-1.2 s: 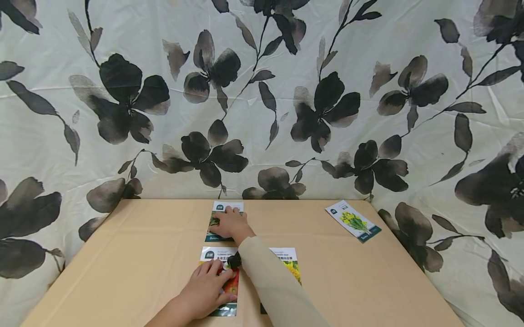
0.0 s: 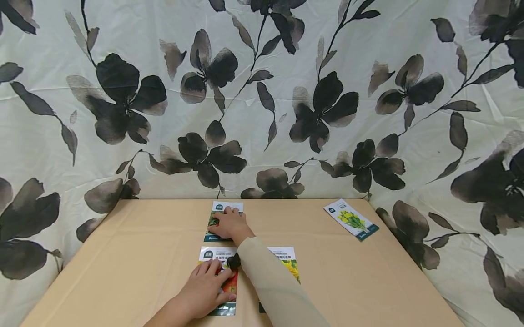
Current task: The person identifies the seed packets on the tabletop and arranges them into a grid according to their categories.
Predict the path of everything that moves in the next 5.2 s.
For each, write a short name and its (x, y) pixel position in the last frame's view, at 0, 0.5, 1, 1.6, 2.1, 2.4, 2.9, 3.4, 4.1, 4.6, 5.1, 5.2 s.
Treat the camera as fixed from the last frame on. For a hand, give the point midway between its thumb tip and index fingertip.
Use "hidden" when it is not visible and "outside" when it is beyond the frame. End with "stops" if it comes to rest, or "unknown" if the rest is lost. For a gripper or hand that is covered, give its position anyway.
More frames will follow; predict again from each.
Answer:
right hand: (207, 223) (208, 223) (213, 217) (228, 213) (243, 213) (257, 213) (279, 215) (299, 218) (322, 220) (333, 220) (340, 219) (341, 218)

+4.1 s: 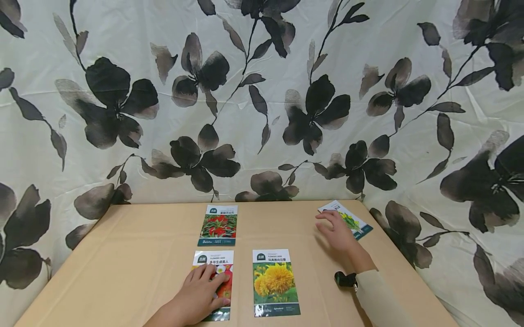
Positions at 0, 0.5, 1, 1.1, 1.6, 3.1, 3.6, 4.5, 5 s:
right hand: (316, 222) (327, 221) (334, 220) (335, 220) (337, 219) (334, 220) (332, 220) stops

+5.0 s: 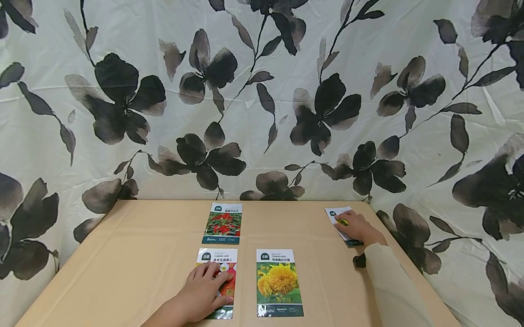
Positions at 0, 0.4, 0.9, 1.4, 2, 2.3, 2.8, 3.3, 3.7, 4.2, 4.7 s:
white seed packet with yellow-green plant picture: (347, 226) (346, 226) (346, 227) (344, 227) (344, 228) (343, 229) (343, 231) (340, 233) (339, 234) stops
right hand: (335, 223) (334, 224) (332, 224) (332, 223) (331, 224) (329, 225) (329, 228) (327, 229) (326, 229) stops

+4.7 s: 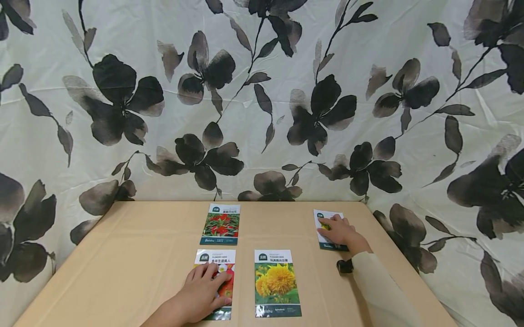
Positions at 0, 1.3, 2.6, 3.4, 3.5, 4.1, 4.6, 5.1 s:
white seed packet with yellow-green plant picture: (332, 230) (329, 228) (323, 228) (319, 231) (318, 231) (313, 231) (310, 230) (306, 230)
right hand: (318, 226) (316, 225) (310, 225) (305, 227) (304, 227) (300, 227) (297, 226) (293, 228)

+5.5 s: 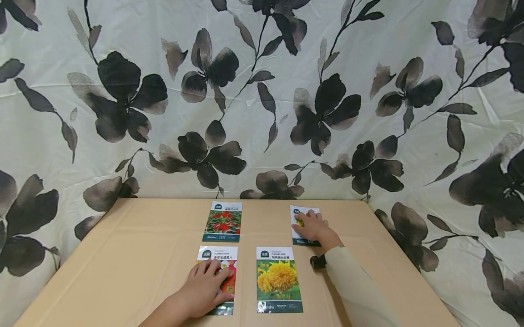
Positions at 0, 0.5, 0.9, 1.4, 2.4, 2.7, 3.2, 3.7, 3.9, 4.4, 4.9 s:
white seed packet with yellow-green plant picture: (306, 225) (306, 225) (303, 226) (300, 225) (293, 227) (291, 226) (286, 226) (284, 226) (283, 226) (280, 226) (278, 227)
right hand: (293, 223) (293, 222) (290, 222) (287, 222) (279, 224) (277, 224) (273, 223) (269, 223) (268, 223) (266, 223) (263, 223)

